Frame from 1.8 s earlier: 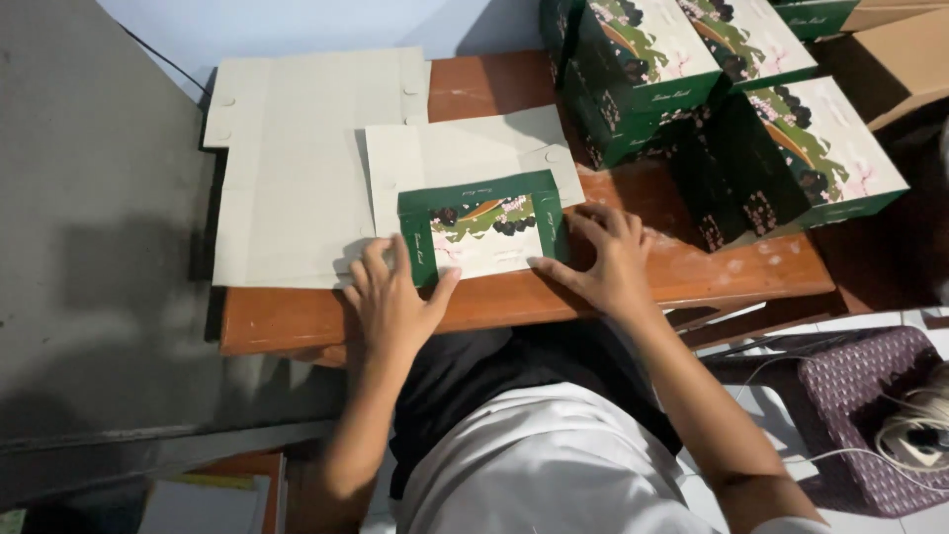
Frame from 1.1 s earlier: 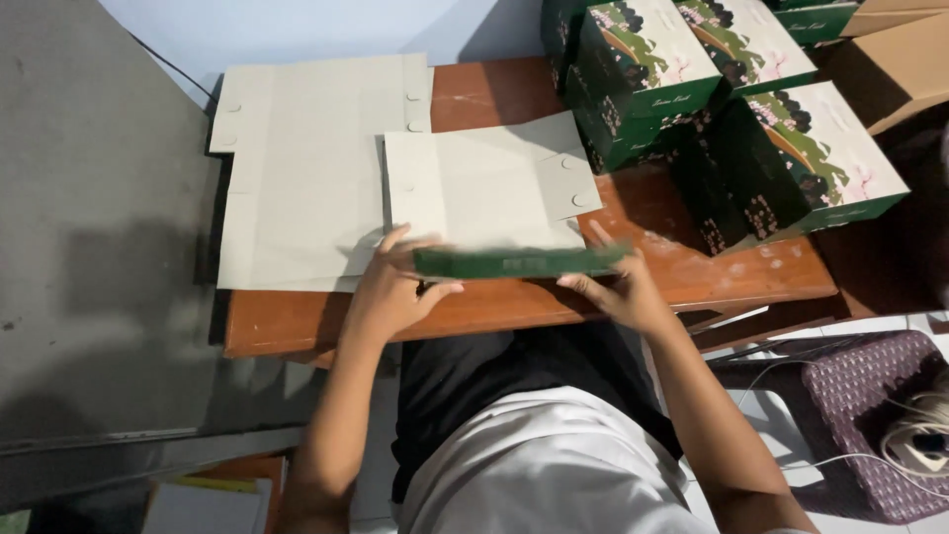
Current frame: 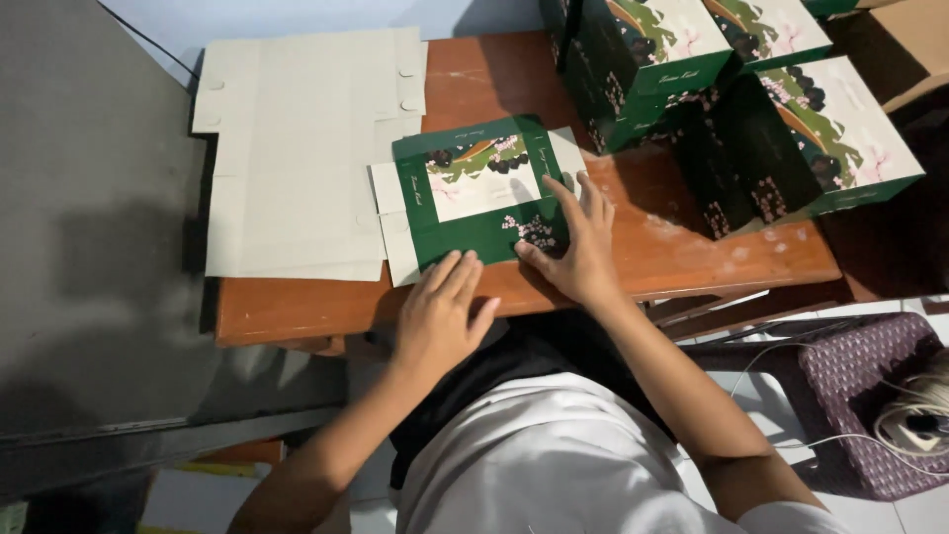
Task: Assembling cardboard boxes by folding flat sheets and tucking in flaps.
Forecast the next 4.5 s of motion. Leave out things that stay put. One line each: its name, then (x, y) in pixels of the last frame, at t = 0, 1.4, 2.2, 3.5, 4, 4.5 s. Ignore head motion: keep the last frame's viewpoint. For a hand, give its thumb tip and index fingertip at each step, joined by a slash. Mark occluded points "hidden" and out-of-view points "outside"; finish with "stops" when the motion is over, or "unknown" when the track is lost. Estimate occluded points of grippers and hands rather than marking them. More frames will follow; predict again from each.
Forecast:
green printed cardboard box blank: (477, 205) (507, 237) (506, 266) (506, 276) (507, 278) (516, 277)
left hand: (497, 303)/(477, 264) (401, 293)/(417, 301) (470, 184)/(462, 147) (492, 234)/(481, 184) (469, 239)/(462, 189) (446, 195)/(428, 187)
right hand: (517, 251)/(545, 177) (598, 306)/(584, 296) (522, 179)/(507, 113) (516, 213)/(503, 166) (541, 222)/(539, 172) (582, 236)/(618, 161)

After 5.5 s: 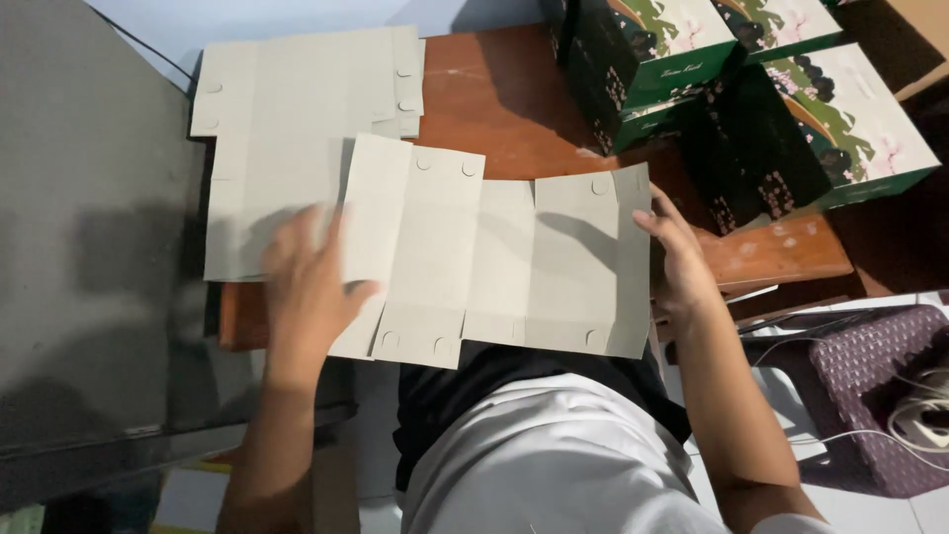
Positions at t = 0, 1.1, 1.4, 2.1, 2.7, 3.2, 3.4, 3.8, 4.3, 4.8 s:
green printed cardboard box blank: (497, 260) (519, 252) (520, 250) (518, 237) (500, 240) (530, 211) stops
left hand: (374, 283)/(340, 210) (532, 202)/(517, 174) (511, 197)/(507, 180) (486, 191)/(485, 183) (477, 193)/(463, 181) (479, 190)/(464, 167) (479, 193)/(465, 168) (459, 202)/(413, 145) (441, 199)/(433, 146) (464, 190)/(460, 194)
right hand: (637, 208)/(637, 177) (696, 201)/(638, 199) (745, 280)/(655, 178) (532, 269)/(562, 235) (582, 227)/(632, 213) (636, 115)/(643, 115) (566, 175)/(565, 129) (460, 155)/(470, 165) (476, 186)/(477, 176) (478, 206)/(482, 192)

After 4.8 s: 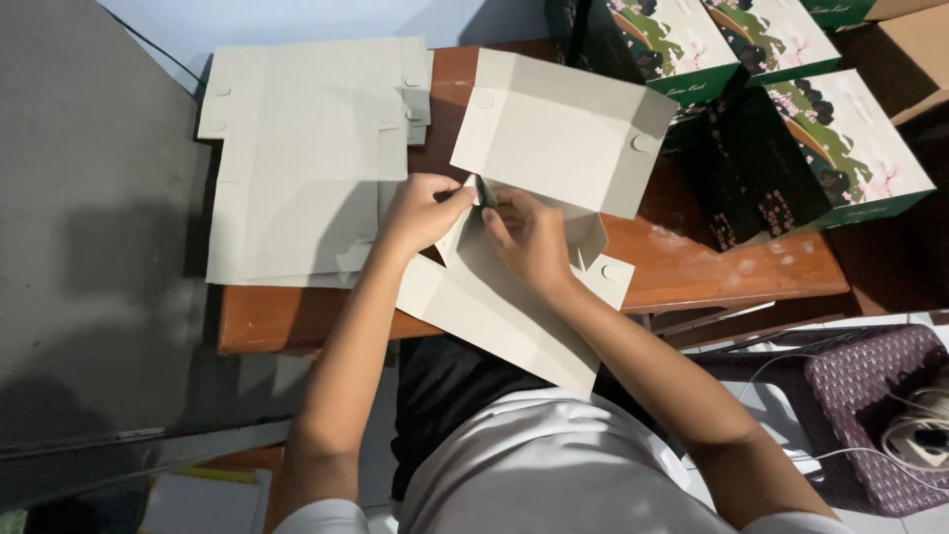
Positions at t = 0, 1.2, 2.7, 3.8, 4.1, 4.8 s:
green printed cardboard box blank: (531, 223) (533, 219) (536, 223) (531, 223) (517, 220) (512, 219)
left hand: (470, 195)/(466, 199) (478, 211)/(472, 224) (474, 228)/(469, 229) (463, 218)/(460, 226) (458, 222)/(441, 203) (565, 224)/(564, 213)
right hand: (485, 211)/(489, 197) (483, 228)/(486, 218) (487, 215)/(481, 227) (497, 251)/(499, 231) (614, 238)/(634, 232) (615, 234)/(611, 223)

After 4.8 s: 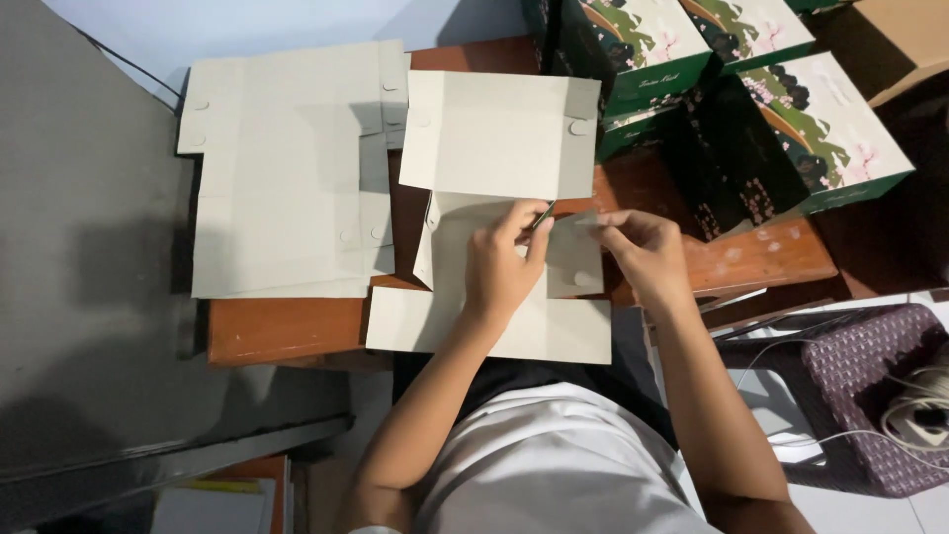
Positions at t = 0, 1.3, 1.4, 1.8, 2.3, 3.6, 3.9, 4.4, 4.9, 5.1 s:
green printed cardboard box blank: (492, 220) (487, 227) (486, 227) (486, 223) (488, 217) (497, 217) (496, 215) (493, 192) (491, 183) (490, 179)
left hand: (545, 222)/(543, 212) (549, 234)/(545, 238) (546, 236)/(543, 238) (568, 252)/(554, 236) (548, 250)/(542, 203) (443, 305)/(443, 274) (428, 270)/(418, 228) (434, 241)/(423, 206) (575, 273)/(549, 228) (565, 259)/(552, 221)
right hand: (597, 229)/(593, 219) (573, 222)/(566, 237) (567, 224)/(560, 237) (542, 218)/(540, 230) (572, 299)/(597, 240) (552, 322)/(570, 279) (561, 279)/(581, 242) (555, 234)/(573, 215) (549, 209)/(561, 216) (560, 221)/(561, 237)

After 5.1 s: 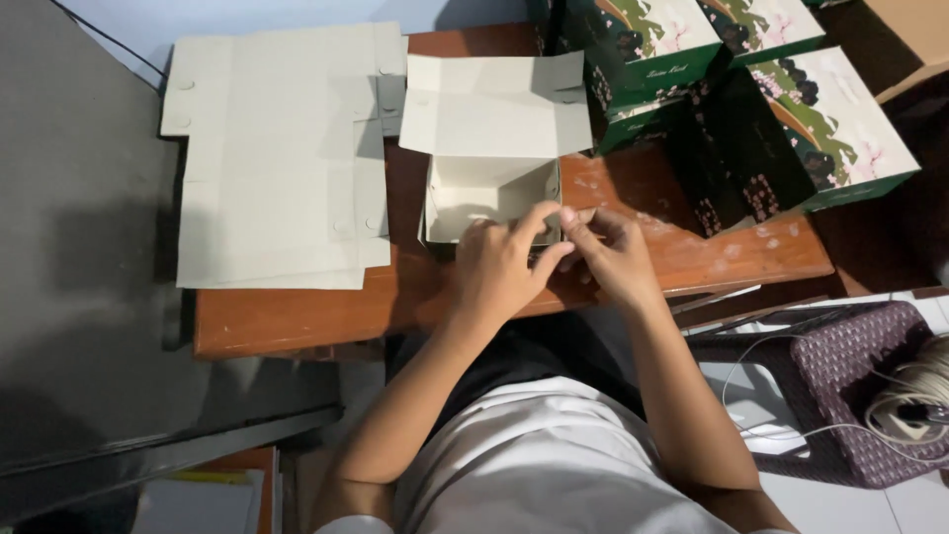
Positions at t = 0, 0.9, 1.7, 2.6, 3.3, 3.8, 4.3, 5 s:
left hand: (571, 249)/(558, 209) (557, 243)/(548, 227) (558, 248)/(544, 232) (555, 246)/(544, 247) (543, 254)/(538, 257) (538, 229)/(534, 224) (538, 235)/(533, 232) (555, 228)/(536, 238)
right hand: (565, 208)/(564, 226) (570, 230)/(565, 241) (562, 228)/(563, 246) (566, 228)/(559, 252) (563, 240)/(561, 256) (556, 234)/(553, 245) (548, 223)/(555, 229) (561, 221)/(560, 242)

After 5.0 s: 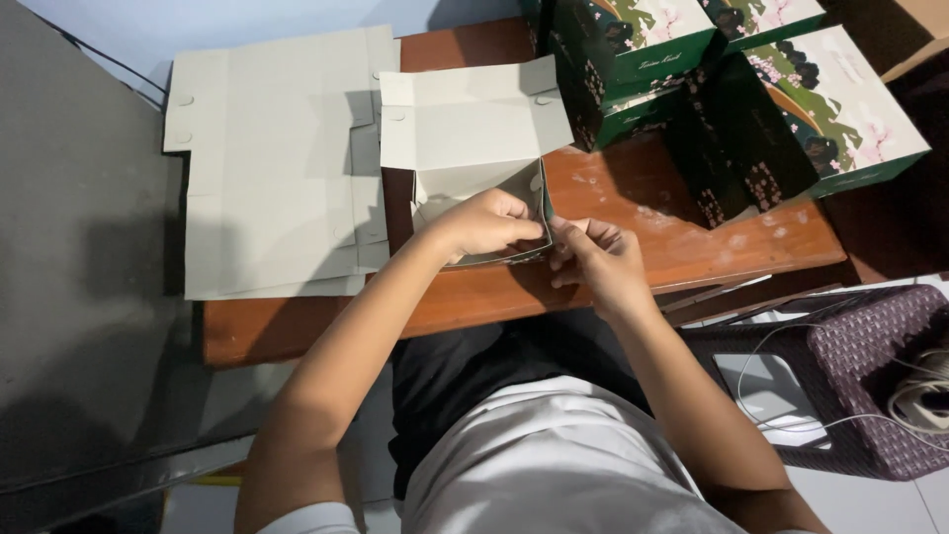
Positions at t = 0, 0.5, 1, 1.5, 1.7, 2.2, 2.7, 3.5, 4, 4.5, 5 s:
green printed cardboard box blank: (477, 169) (478, 169) (483, 166) (483, 169) (482, 167) (485, 164) (482, 167) (482, 159) (486, 144) stops
left hand: (550, 232)/(532, 242) (552, 230)/(536, 246) (547, 222)/(539, 225) (544, 227)/(545, 228) (539, 221)/(540, 210) (568, 221)/(549, 180) (551, 244)/(539, 162) (436, 228)/(421, 213) (448, 225)/(446, 223) (447, 223)/(440, 215) (433, 223)/(439, 217)
right hand: (557, 224)/(557, 245) (559, 222)/(562, 245) (559, 214)/(562, 216) (538, 236)/(546, 220) (545, 231)/(549, 221) (551, 251)/(545, 227) (521, 273)/(546, 223) (460, 258)/(454, 230) (454, 246)/(443, 213) (462, 244)/(446, 216) (457, 239)/(448, 223)

